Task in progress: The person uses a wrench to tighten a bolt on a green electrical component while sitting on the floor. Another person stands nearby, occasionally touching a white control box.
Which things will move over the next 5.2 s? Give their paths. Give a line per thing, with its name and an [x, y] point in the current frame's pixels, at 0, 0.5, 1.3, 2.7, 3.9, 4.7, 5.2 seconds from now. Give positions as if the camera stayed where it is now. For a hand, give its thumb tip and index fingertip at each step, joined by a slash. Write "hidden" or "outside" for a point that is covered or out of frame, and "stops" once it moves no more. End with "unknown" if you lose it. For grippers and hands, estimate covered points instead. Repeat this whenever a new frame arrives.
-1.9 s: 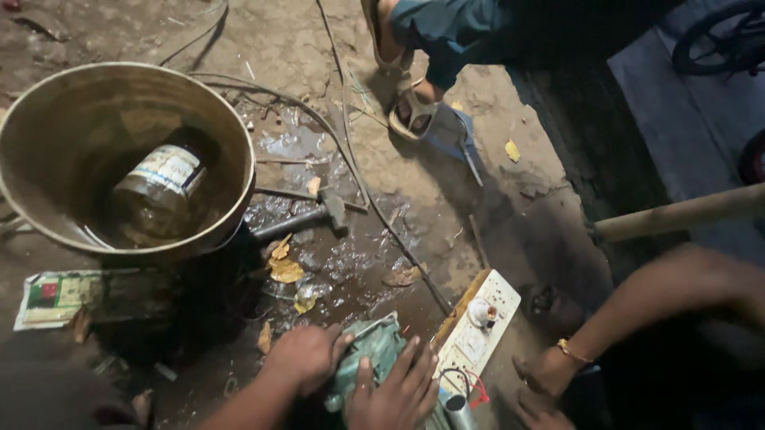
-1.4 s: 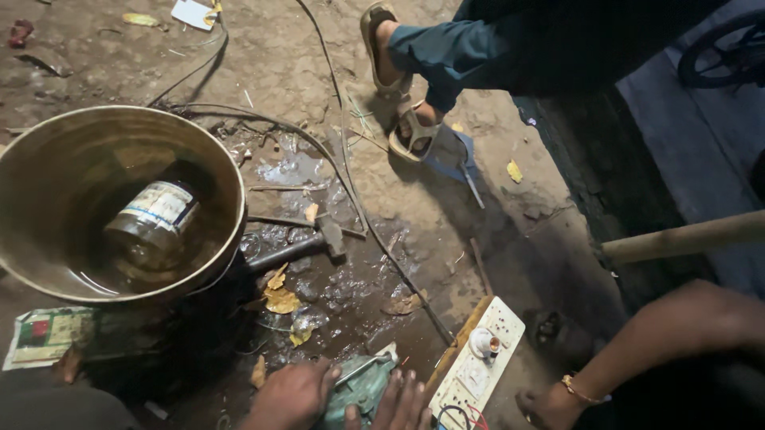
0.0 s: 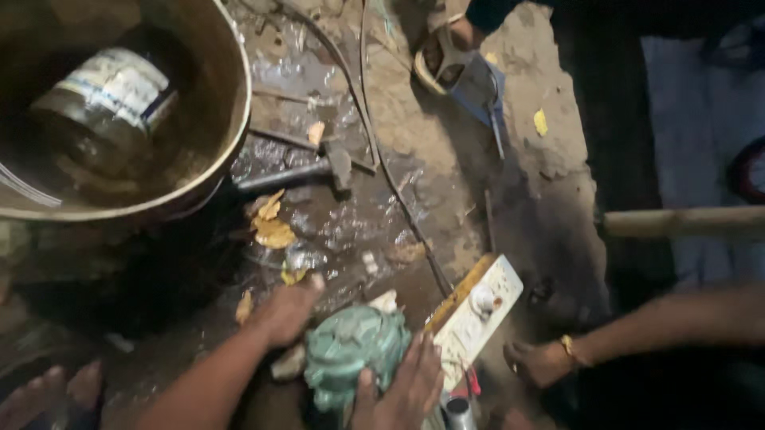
silver metal wrench: [335, 311] [338, 297] [321, 345] [316, 342] [308, 341] [301, 359] [316, 358]
left hand: [329, 270]/[324, 286] [314, 317]/[319, 290] [301, 374]/[318, 343] [306, 372]/[301, 335] [289, 357]/[301, 319] [289, 371]/[307, 332] [308, 374]/[314, 332]
right hand: [361, 360]/[424, 328] [357, 334]/[438, 315] [361, 331]/[431, 310] [352, 332]/[424, 313] [346, 331]/[412, 317] [341, 349]/[405, 331] [352, 357]/[418, 336]

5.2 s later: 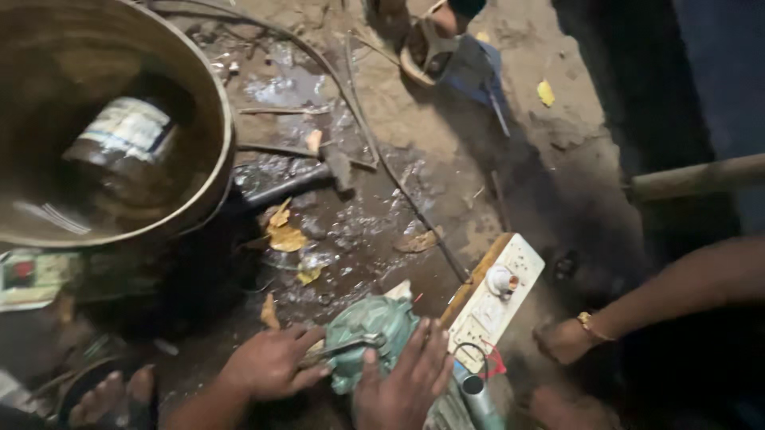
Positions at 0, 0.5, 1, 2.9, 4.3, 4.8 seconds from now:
silver metal wrench: [336, 350] [281, 338] [288, 377] [275, 411] [271, 385] [268, 385]
left hand: [329, 366]/[332, 326] [271, 354]/[283, 320] [263, 373]/[271, 354] [312, 354]/[359, 327] [344, 360]/[375, 331] [282, 383]/[270, 354]
right hand: [367, 346]/[428, 321] [378, 324]/[434, 303] [365, 315]/[421, 288] [367, 326]/[441, 305] [367, 317]/[447, 293] [372, 319]/[446, 295]

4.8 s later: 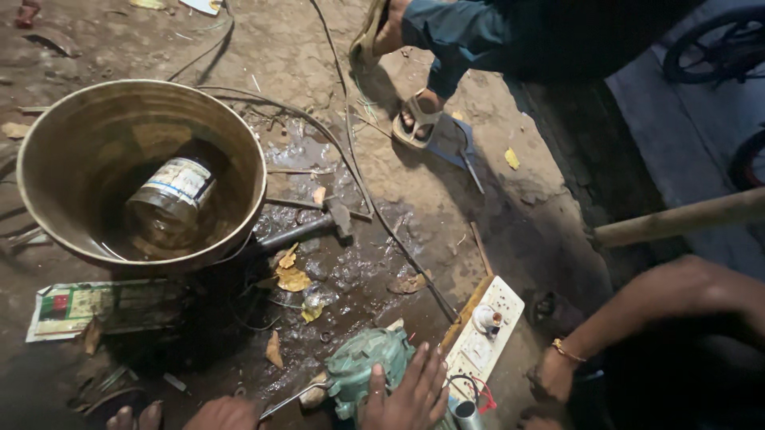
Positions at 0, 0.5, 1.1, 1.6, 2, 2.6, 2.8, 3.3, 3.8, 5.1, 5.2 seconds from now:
silver metal wrench: [282, 404] [284, 405] [280, 406] [244, 323] [220, 363] hidden hidden hidden [200, 366] stops
hammer with dark handle: [305, 229] [305, 229] [305, 229] [305, 229] [305, 229] [305, 233] [312, 244] [309, 288] [304, 187] [285, 194] [273, 167]
left hand: [286, 418]/[275, 390] [281, 423]/[279, 395] [282, 422]/[274, 400] [251, 362]/[245, 370] [250, 365]/[231, 360] [294, 227]/[280, 229] [306, 265]/[297, 242] [308, 304]/[306, 285] [297, 241]/[285, 215] [282, 251]/[266, 218] [279, 236]/[257, 207]
right hand: [373, 347]/[436, 323] [372, 353]/[434, 330] [374, 360]/[430, 337] [377, 357]/[431, 336] [385, 366]/[435, 345] [388, 391]/[441, 365] [385, 392]/[440, 366] [377, 381]/[433, 357] [372, 364]/[422, 343] stops

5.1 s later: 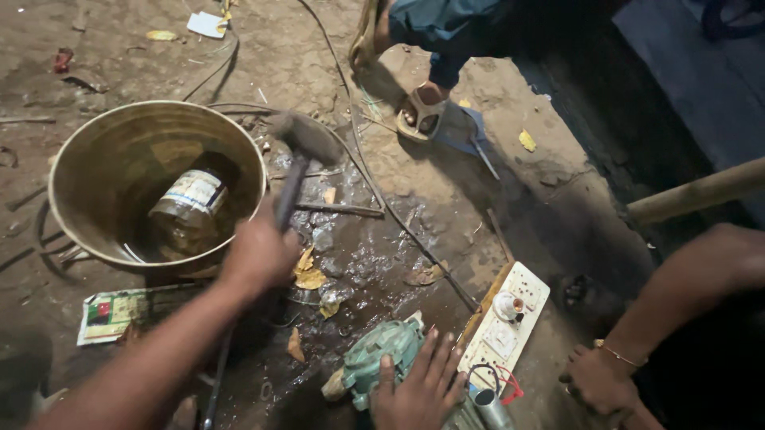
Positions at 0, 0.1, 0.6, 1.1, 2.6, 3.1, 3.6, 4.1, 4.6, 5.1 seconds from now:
hammer with dark handle: [289, 193] [277, 168] [288, 269] [294, 237] [274, 302] [277, 302] [277, 305] [265, 313] [252, 314] [229, 317]
left hand: [293, 248]/[276, 218] [288, 234]/[266, 209] [298, 298]/[281, 280] [303, 287]/[288, 264] [292, 334]/[274, 315] [297, 333]/[287, 314] [302, 334]/[285, 318] [279, 362]/[277, 331] [269, 339]/[275, 336] [270, 332]/[276, 333]
right hand: [386, 357]/[437, 333] [385, 357]/[435, 332] [390, 360]/[439, 336] [399, 363]/[442, 342] [395, 358]/[448, 335] [398, 360]/[451, 338] [401, 361]/[450, 339] [410, 361]/[453, 337] [400, 365]/[440, 330] [427, 360]/[474, 345]

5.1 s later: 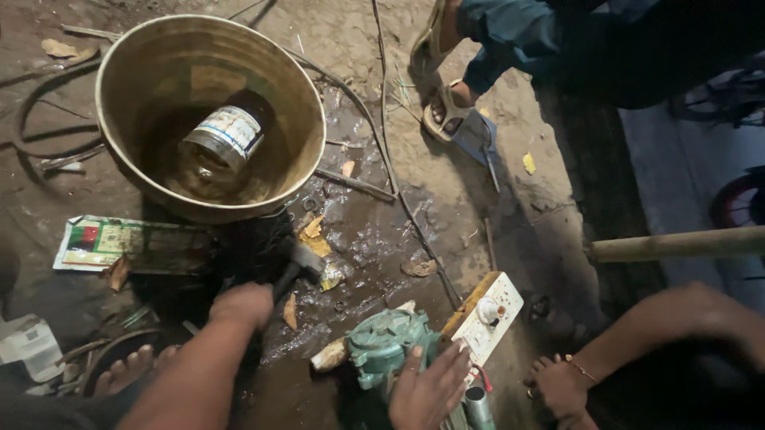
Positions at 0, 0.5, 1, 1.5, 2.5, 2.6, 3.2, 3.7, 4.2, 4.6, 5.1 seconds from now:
silver metal wrench: [216, 303] [216, 303] [216, 303] [216, 303] [292, 295] [312, 311] [333, 335] [327, 340] [326, 342] [313, 349] [306, 357]
hammer with dark handle: [287, 281] [277, 291] [272, 303] stops
left hand: [266, 294]/[268, 296] [259, 291]/[262, 291] [232, 286]/[231, 271] [204, 297]/[199, 292] [289, 310]/[289, 280] [301, 324]/[309, 296] [323, 367]/[331, 340] [320, 358]/[332, 335] [314, 349]/[322, 335] [297, 353]/[292, 355] [281, 375]/[294, 352]
right hand: [418, 349]/[462, 342] [403, 344]/[442, 318] [403, 344]/[440, 319] [408, 350]/[446, 330] [405, 348]/[441, 328] [406, 348]/[441, 327] [406, 346]/[441, 327] [405, 346]/[441, 326] [400, 349]/[440, 329] [390, 353]/[439, 337] [381, 364]/[430, 349]

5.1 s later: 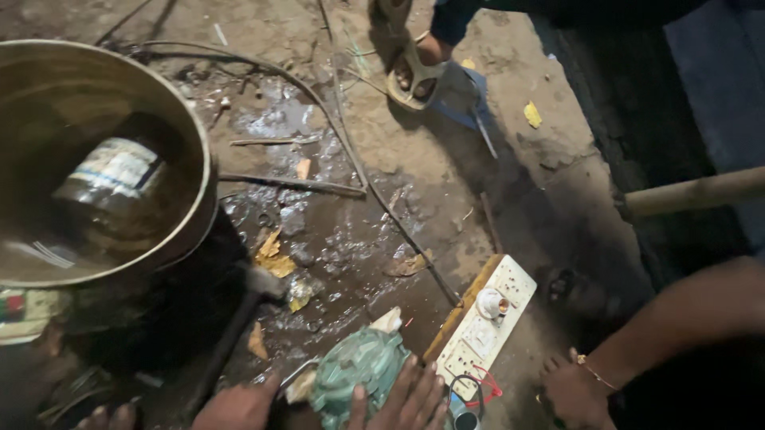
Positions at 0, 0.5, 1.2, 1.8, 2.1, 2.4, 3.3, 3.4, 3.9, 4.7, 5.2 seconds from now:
silver metal wrench: [290, 377] [291, 386] [302, 372] [296, 374] [311, 321] [366, 335] [370, 334] [373, 334] [369, 339] [370, 337] [335, 323]
left hand: [265, 400]/[282, 370] [266, 404]/[284, 371] [293, 369]/[286, 386] [278, 366]/[273, 372] [294, 344]/[295, 328] [336, 358]/[352, 322] [338, 369]/[365, 325] [348, 362]/[367, 327] [349, 350]/[342, 345] [355, 343]/[349, 338] [324, 327]/[318, 336]
right hand: [361, 384]/[416, 361] [369, 386]/[431, 365] [387, 360]/[437, 333] [383, 361]/[440, 341] [380, 358]/[438, 338] [378, 362]/[437, 341] [370, 373]/[434, 350] [369, 373]/[432, 350] [363, 382]/[429, 360] [394, 377]/[453, 364] [407, 369]/[458, 353]

